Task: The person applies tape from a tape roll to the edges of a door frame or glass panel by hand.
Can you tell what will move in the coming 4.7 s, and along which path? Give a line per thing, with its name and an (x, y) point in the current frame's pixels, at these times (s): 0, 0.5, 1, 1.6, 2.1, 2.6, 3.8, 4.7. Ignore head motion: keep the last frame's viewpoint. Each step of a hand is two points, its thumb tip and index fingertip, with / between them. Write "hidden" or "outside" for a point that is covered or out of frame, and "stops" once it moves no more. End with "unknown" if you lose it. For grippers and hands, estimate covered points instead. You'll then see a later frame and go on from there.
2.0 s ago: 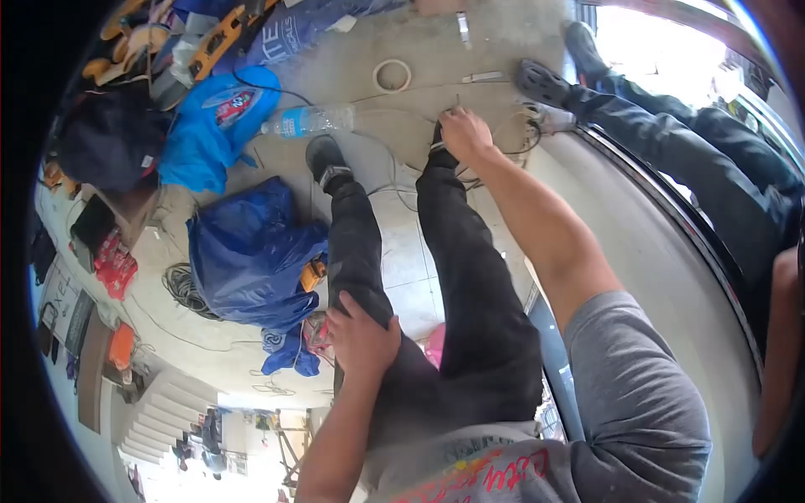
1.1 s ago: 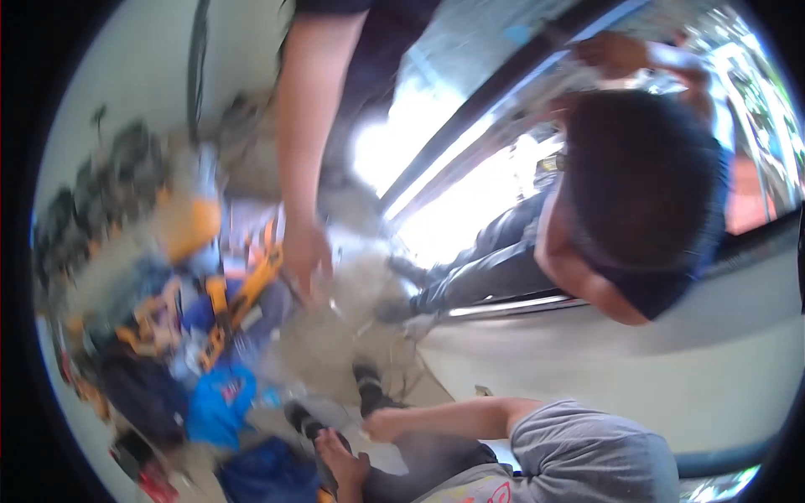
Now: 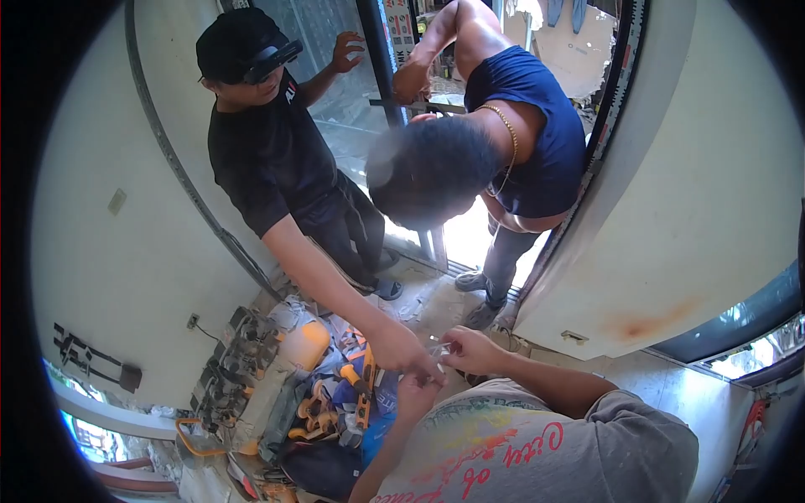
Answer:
white masking tape roll: (435, 357) (353, 136) stops
thin pencil-like stick: hidden (461, 337) (491, 344) (515, 349) hidden hidden hidden hidden
left hand: (444, 380)/(437, 367) (427, 336)/(406, 314) (413, 431)/(406, 429) (410, 408)/(405, 409) (402, 439)/(403, 444) (408, 410)/(403, 411) (409, 422)/(405, 423) (414, 423)/(407, 425)
right hand: (444, 361)/(446, 345) (460, 321)/(459, 305) (543, 384)/(550, 384) (517, 350)/(521, 349) (546, 392)/(550, 396) (529, 367)/(533, 367) (533, 378)/(537, 380) (534, 376)/(539, 378)

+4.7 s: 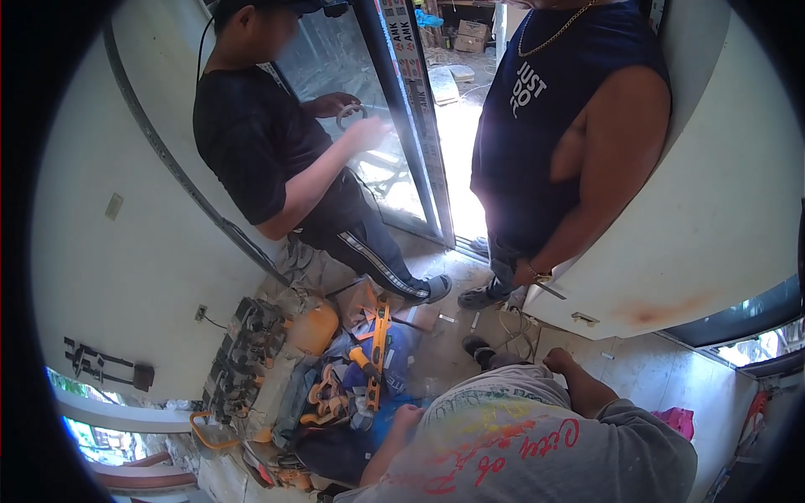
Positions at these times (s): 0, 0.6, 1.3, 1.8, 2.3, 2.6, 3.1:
left hand: (423, 409)/(416, 411) (425, 410)/(420, 413) (418, 502)/(417, 500) (424, 458)/(423, 458) (424, 434)/(420, 436) (428, 424)/(430, 429) (472, 419)/(469, 424)
right hand: (544, 361)/(549, 363) (546, 348)/(556, 350) (489, 366)/(505, 365) (511, 375)/(521, 376) (614, 332)/(634, 310) (740, 215)/(767, 215) (743, 228)/(763, 222)

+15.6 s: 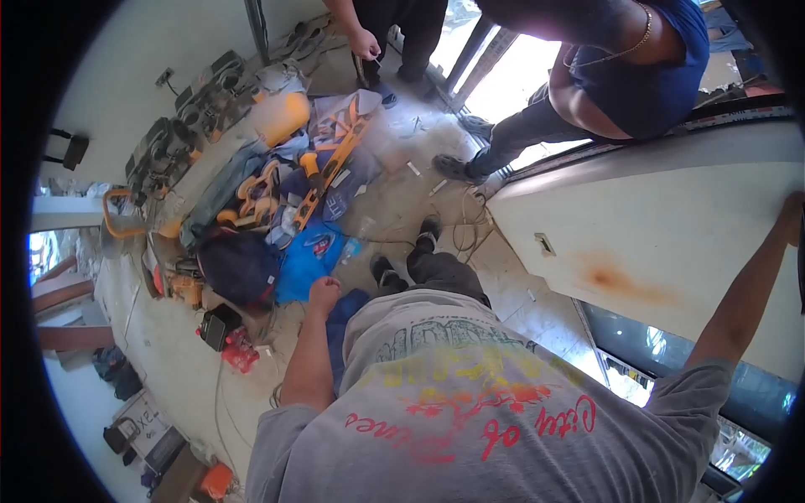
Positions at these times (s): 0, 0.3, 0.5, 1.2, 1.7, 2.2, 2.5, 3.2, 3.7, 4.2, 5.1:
left hand: (335, 286)/(337, 287) (335, 315)/(334, 315) (336, 315)/(338, 316) (335, 295)/(337, 293) (341, 299)/(342, 295) (344, 298)/(345, 295) (343, 295)/(345, 294) (344, 299)/(345, 297) (342, 296)/(344, 297) (342, 291)/(344, 290) (342, 290)/(343, 290)

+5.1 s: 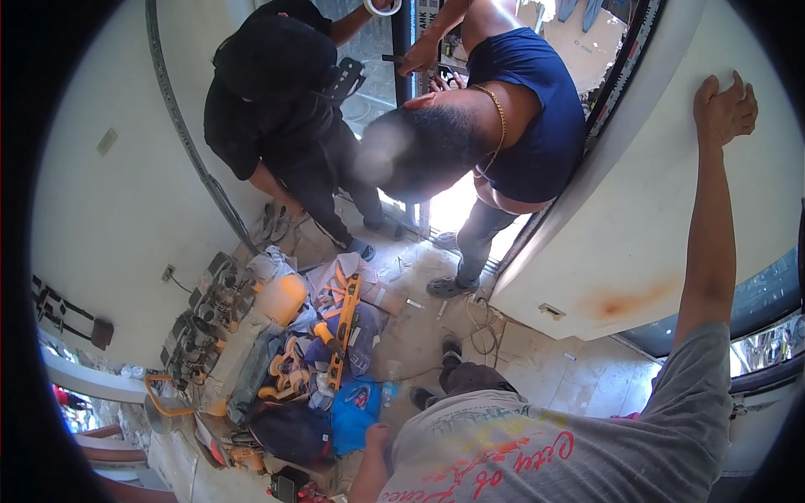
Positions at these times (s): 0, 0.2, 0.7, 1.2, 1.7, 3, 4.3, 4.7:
left hand: (387, 428)/(389, 428) (387, 428)/(388, 427) (388, 427)/(389, 425) (387, 427)/(386, 424) (384, 420)/(384, 420) (390, 315)/(389, 318) (436, 284)/(438, 286) (458, 180)/(458, 180)
right hand: (713, 78)/(732, 71) (714, 77)/(732, 71) (714, 79)/(733, 74) (713, 74)/(734, 69) (716, 77)/(737, 74) (663, 144)/(682, 144) (661, 160)/(675, 164) (660, 152)/(673, 157)

